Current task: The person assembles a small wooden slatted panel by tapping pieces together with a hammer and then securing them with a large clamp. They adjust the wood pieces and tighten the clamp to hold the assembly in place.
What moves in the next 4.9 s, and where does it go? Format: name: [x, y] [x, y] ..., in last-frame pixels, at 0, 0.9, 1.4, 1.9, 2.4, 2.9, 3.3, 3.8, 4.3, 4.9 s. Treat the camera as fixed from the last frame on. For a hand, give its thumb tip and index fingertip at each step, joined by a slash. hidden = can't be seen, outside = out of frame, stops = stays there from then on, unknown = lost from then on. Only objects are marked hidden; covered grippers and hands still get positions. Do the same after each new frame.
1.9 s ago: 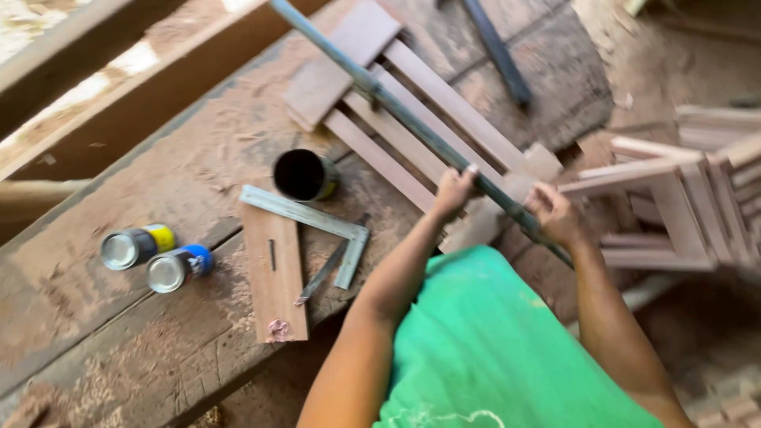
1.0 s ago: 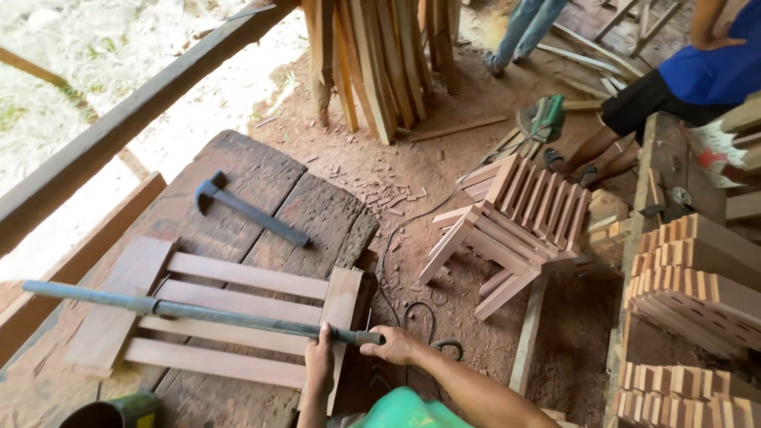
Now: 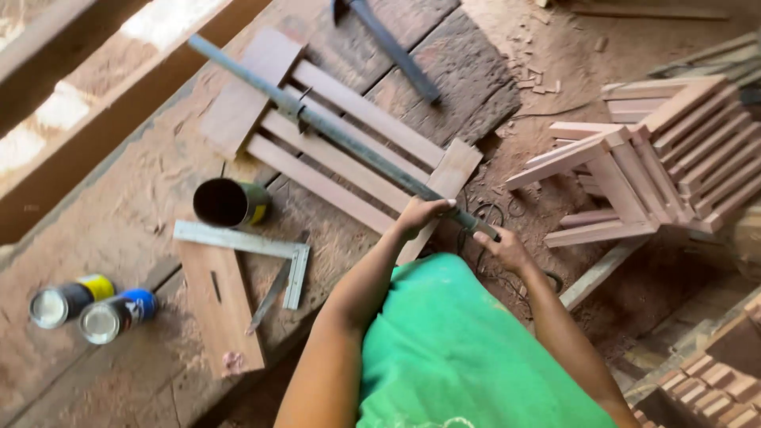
bent metal locking pin: [304, 95] [312, 100] [313, 102] [314, 100] [308, 101] [318, 106] [317, 107] [314, 113] [312, 113] [295, 132]
left hand: [456, 202]/[447, 204] [452, 204]/[452, 197] [454, 204]/[454, 199] [454, 202]/[451, 194] [454, 200]/[452, 197] [377, 186]/[383, 187] [302, 121]/[308, 123] [294, 129]/[306, 139] [290, 130]/[302, 137] [265, 139]/[290, 139]
right hand: [477, 235]/[482, 234] [524, 255]/[518, 242] [525, 255]/[525, 248] [516, 248]/[515, 239] [507, 249]/[509, 230] [470, 225]/[477, 200] [478, 228]/[481, 213] stops

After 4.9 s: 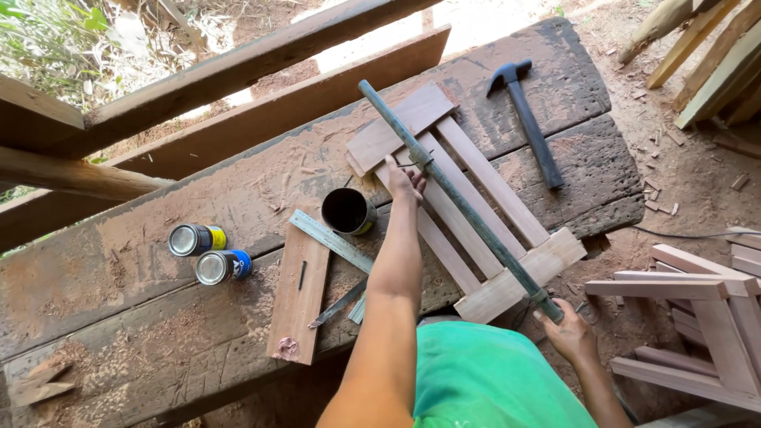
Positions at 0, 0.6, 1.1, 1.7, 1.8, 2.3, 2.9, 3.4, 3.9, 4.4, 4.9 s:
long metal pipe clamp: [473, 220] [483, 213] [482, 208] [463, 228] [464, 231] [465, 232] [479, 235] [478, 227] [478, 232] [480, 245] [477, 254]
bent metal locking pin: [411, 164] [398, 161] [393, 201] [401, 166] [410, 166] hidden hidden hidden hidden hidden hidden
left hand: [385, 160]/[404, 168] [386, 161]/[386, 161] [395, 203]/[383, 192] [417, 174]/[404, 171] [430, 172]/[408, 167] [445, 191]/[410, 167] [433, 180]/[421, 166] [440, 189]/[423, 161] [434, 185]/[430, 169] [418, 156]/[406, 134] [398, 140]/[389, 122]
right hand: [538, 316]/[550, 306] [541, 314]/[555, 301] [536, 322]/[545, 312] [508, 347]/[535, 332] [502, 341]/[538, 325] [505, 340]/[518, 336] [510, 333]/[534, 320] [506, 316]/[532, 309] [516, 326]/[535, 324] [525, 354]/[533, 381] [535, 365]/[540, 381]

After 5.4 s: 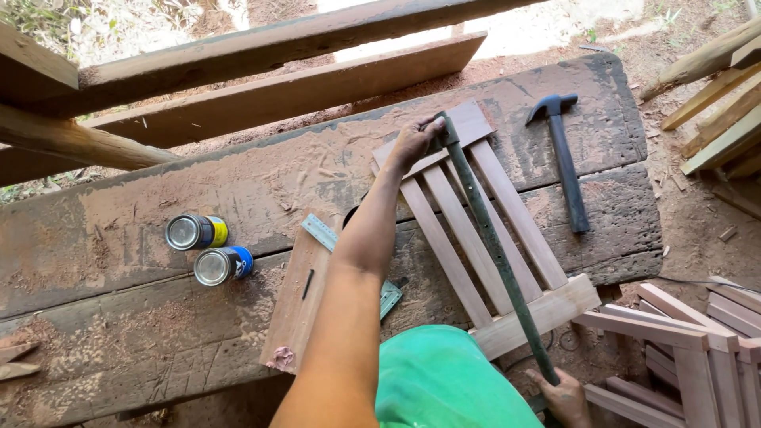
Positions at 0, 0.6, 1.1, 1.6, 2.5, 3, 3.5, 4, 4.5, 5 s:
long metal pipe clamp: [503, 266] [472, 233] [468, 234] [465, 246] [434, 229] [413, 218] [424, 225] [427, 220] [445, 238] [410, 256]
bent metal locking pin: hidden hidden hidden hidden [290, 155] [283, 103] hidden hidden hidden [393, 134]
left hand: [441, 122]/[443, 118] [319, 108]/[321, 118] [289, 140]/[300, 152] [298, 136]/[311, 144] [313, 141]/[318, 140] [312, 141]/[318, 138] [310, 136]/[316, 134] [310, 139]/[310, 129] [307, 134]/[306, 128] [293, 135]/[302, 125]
right hand: [530, 374]/[539, 390] [539, 310]/[549, 311] [539, 284]/[556, 289] [527, 293]/[547, 304] [294, 170]/[289, 149] [300, 79]/[304, 91] [410, 206]/[419, 193] [416, 226]/[438, 221] [434, 204]/[429, 189] [399, 129]/[381, 120]

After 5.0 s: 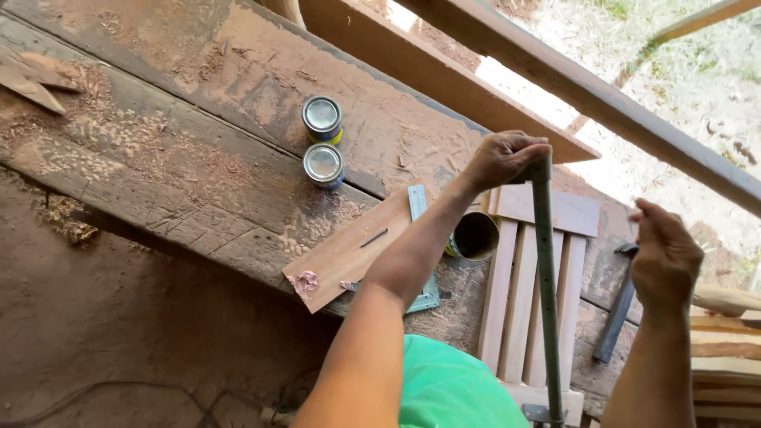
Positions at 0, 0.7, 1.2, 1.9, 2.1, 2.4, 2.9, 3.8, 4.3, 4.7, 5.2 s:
long metal pipe clamp: [549, 307] [553, 304] [557, 314] [562, 307] [564, 310] [563, 309] [561, 307] [573, 283] [572, 283] [572, 170] [571, 175]
bent metal locking pin: [635, 218] [550, 173] [545, 172] [539, 171] [541, 171] [545, 175] [545, 177] [552, 184] [551, 177] [560, 175] [560, 175]
left hand: [545, 148]/[549, 145] [549, 148]/[551, 146] [546, 144]/[552, 137] [553, 149]/[554, 138] [552, 149]/[555, 139] [557, 151]/[559, 140] [562, 147]/[563, 132] [580, 150]/[578, 131] [579, 147]/[578, 142] stops
right hand: [645, 219]/[637, 202] [560, 173]/[563, 175] [533, 165]/[544, 167] [523, 186]/[543, 175] [523, 181]/[549, 160] [542, 186]/[550, 178] [539, 189]/[553, 187] [544, 188]/[531, 211] [533, 177]/[545, 189] [529, 180]/[545, 176] [536, 191]/[530, 182]

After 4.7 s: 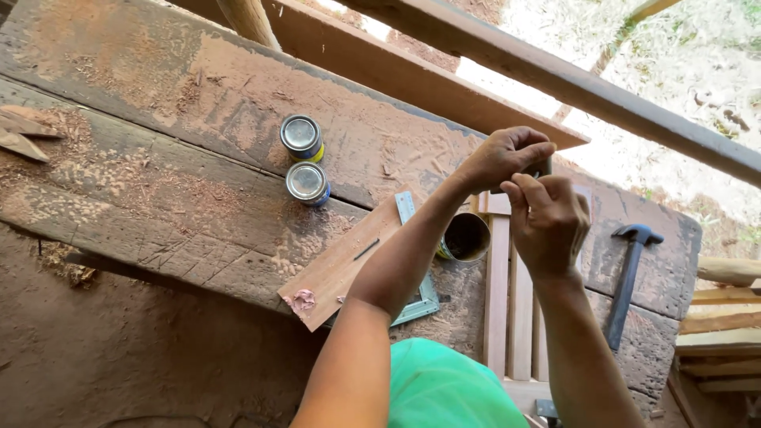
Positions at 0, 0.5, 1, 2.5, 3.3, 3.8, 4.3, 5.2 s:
long metal pipe clamp: [546, 170] [545, 174] [556, 303] [545, 167] [542, 174] [544, 190] [564, 314] [557, 300]
bent metal locking pin: [534, 176] [533, 177] [536, 167] [533, 179] [522, 183] [525, 182] [518, 187] [511, 176]
left hand: [552, 149]/[552, 147] [552, 145]/[552, 144] [548, 143]/[548, 143] [547, 144]/[554, 136] [542, 143]/[547, 136] [546, 149]/[551, 138] [539, 166]/[536, 149] [522, 139]/[532, 135]
right hand: [505, 183]/[520, 177] [513, 194]/[506, 185] [527, 167]/[546, 164] [513, 191]/[530, 186] [505, 195]/[523, 189] [529, 182]/[518, 178] [508, 187]/[504, 186] [519, 168]/[518, 168]

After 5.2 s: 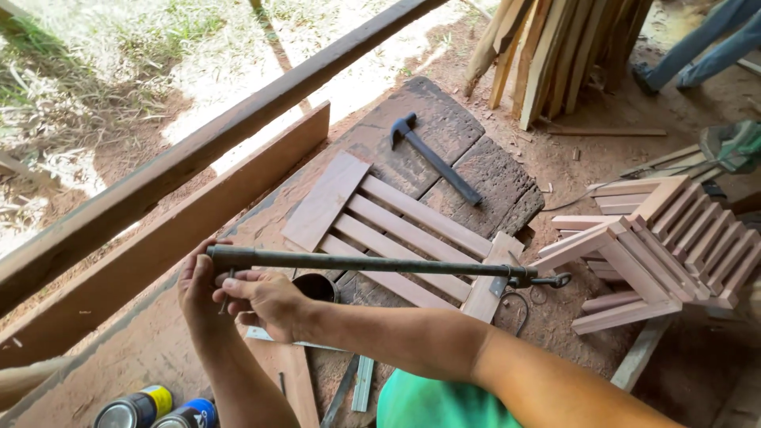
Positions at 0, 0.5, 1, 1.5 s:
long metal pipe clamp: [386, 264] [387, 261] [382, 270] [383, 284]
bent metal locking pin: [227, 291] [233, 280] [234, 281] [224, 309]
left hand: [205, 258]/[212, 241] [208, 256]/[210, 240] [200, 259]/[204, 247] [179, 284]/[183, 270]
right hand: [223, 281]/[223, 281] [229, 278]/[224, 284] [230, 296]/[229, 293] [206, 299]/[216, 262]

